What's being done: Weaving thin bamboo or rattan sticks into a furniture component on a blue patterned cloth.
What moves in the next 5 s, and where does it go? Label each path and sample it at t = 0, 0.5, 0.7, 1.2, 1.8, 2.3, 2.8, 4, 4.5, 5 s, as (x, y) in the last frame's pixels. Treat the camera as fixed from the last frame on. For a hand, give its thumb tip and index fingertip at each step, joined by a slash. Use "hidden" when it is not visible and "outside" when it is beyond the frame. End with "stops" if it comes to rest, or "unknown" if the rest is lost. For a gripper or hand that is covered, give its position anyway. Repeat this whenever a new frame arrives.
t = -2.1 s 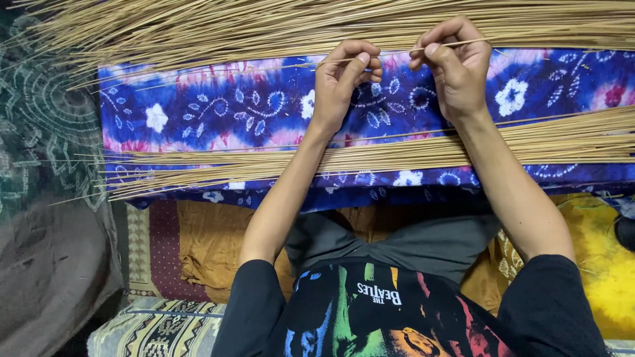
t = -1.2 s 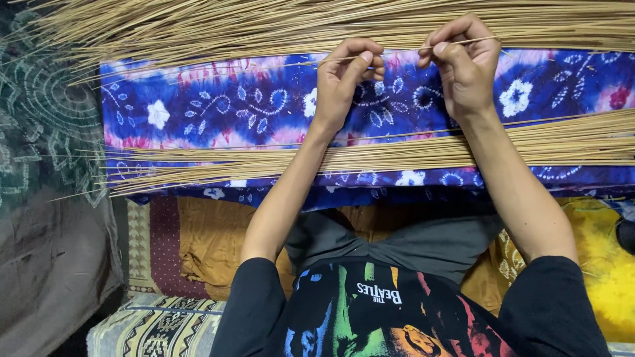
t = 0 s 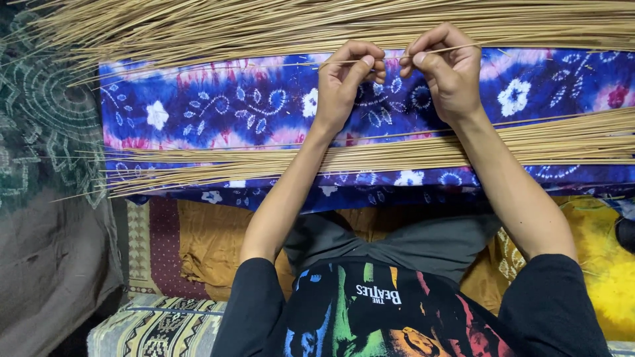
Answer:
thin bamboo stick: (263, 67) (264, 57) (259, 66) (259, 69) (266, 50) (267, 46) (261, 66) stops
left hand: (372, 60)/(380, 54) (342, 54)/(349, 48) (349, 61)/(356, 53) (353, 67)/(360, 60) (302, 49)/(309, 41) (247, 48)/(283, 39) (343, 62)/(350, 55) (335, 62)/(338, 54) (340, 67)/(345, 58) (329, 63)/(334, 55)
right hand: (418, 59)/(418, 49) (426, 50)/(427, 43) (417, 57)/(419, 46) (419, 55)/(419, 47) (430, 48)/(434, 41) (436, 46)/(437, 41) (415, 60)/(415, 49) stops

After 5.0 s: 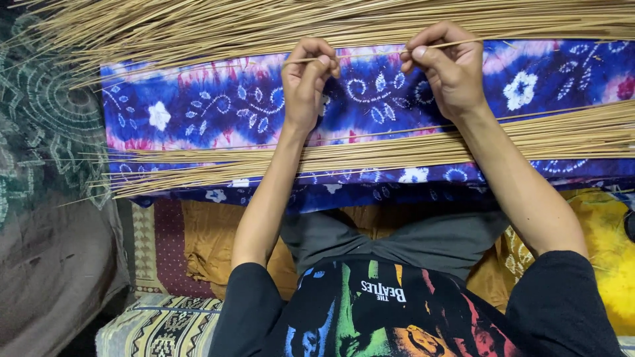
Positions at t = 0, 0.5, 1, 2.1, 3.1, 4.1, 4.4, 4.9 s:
thin bamboo stick: (256, 64) (255, 64) (254, 68) (248, 74) stops
left hand: (327, 62)/(332, 53) (325, 59)/(329, 51) (331, 63)/(333, 54) (337, 68)/(341, 60) (338, 69)/(343, 60) (341, 68)/(343, 59) (334, 66)/(337, 58) (345, 70)/(347, 62)

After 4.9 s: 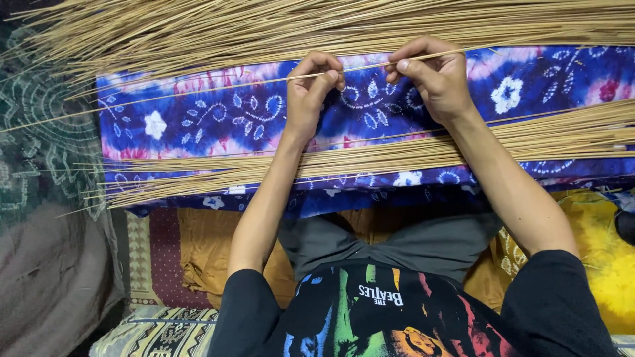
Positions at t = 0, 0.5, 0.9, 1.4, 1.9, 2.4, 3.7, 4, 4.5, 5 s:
thin bamboo stick: (240, 85) (239, 87) (240, 89) (242, 84) (243, 89) (248, 90) (231, 94) (233, 97) stops
left hand: (337, 77)/(338, 69) (335, 77)/(338, 69) (341, 78)/(342, 68) (332, 71)/(334, 63) (333, 74)/(333, 63) (322, 72)/(323, 63) (326, 73)/(327, 63) (332, 77)/(335, 69) stops
right hand: (398, 67)/(395, 57) (398, 66)/(395, 57) (400, 65)/(395, 57) (410, 54)/(406, 47) (421, 50)/(420, 41) (439, 34)/(434, 27) (423, 53)/(402, 57) (430, 54)/(407, 56) (434, 51)/(409, 57) (432, 53)/(412, 58)

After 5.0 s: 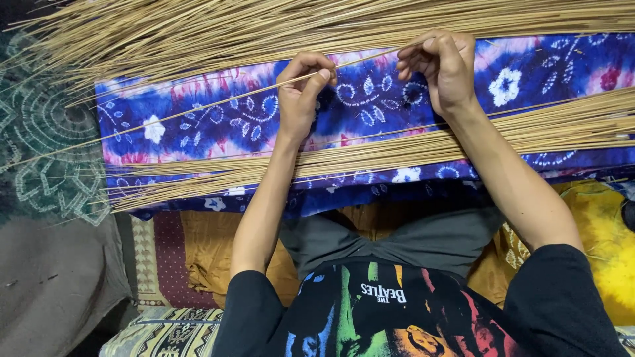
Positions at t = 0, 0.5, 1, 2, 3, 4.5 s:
thin bamboo stick: (228, 99) (229, 99) (230, 97) (232, 90) (228, 90) (245, 79)
right hand: (426, 46)/(406, 52) (425, 48)/(406, 50) (422, 47)/(402, 50) (401, 55)/(389, 58) (395, 55)/(383, 52) (397, 54)/(393, 46)

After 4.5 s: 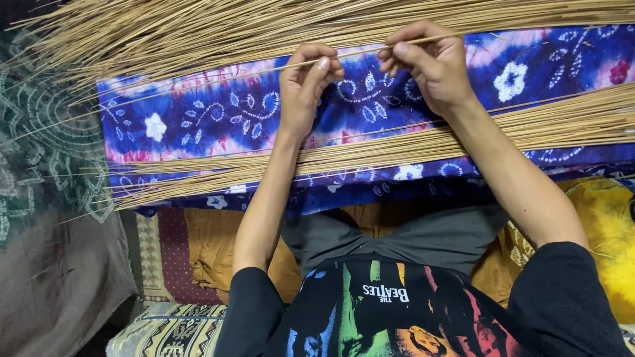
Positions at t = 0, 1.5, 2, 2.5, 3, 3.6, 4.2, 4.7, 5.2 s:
thin bamboo stick: (243, 76) (244, 76) (244, 75) (257, 60) (259, 61) (271, 55) (360, 62) (458, 98) (444, 126)
left hand: (327, 63)/(333, 52) (336, 65)/(340, 55) (345, 67)/(349, 57) (311, 54)/(316, 43) (323, 55)/(328, 46) (194, 49)/(198, 41) (354, 79)/(352, 54) (277, 141)/(280, 134) (275, 148)/(273, 137)
right hand: (396, 49)/(392, 40) (395, 46)/(393, 40) (390, 54)/(388, 48) (417, 30)/(415, 26) (411, 35)/(407, 30) (428, 29)/(423, 24) (393, 49)/(385, 45) (579, 68)/(585, 64) outside

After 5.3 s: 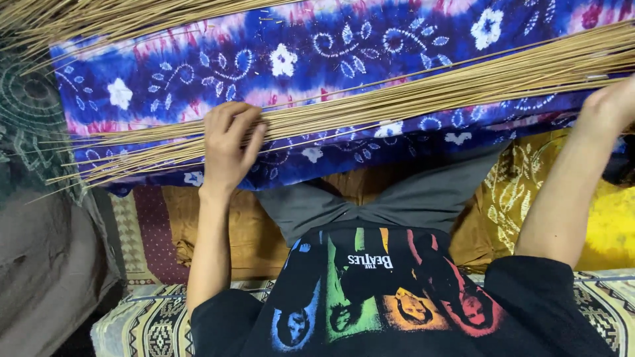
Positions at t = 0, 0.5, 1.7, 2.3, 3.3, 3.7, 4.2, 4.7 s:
thin bamboo stick: hidden hidden hidden hidden hidden hidden (219, 16) outside
left hand: (266, 125)/(260, 112) (311, 143)/(298, 107) (285, 130)/(285, 115) (301, 120)/(289, 92) (317, 73)/(322, 61) (328, 9)/outside outside outside
right hand: (634, 45)/(623, 27) (432, 123)/(454, 61) (494, 94)/(492, 78) (456, 32)/(460, 21) outside outside outside outside

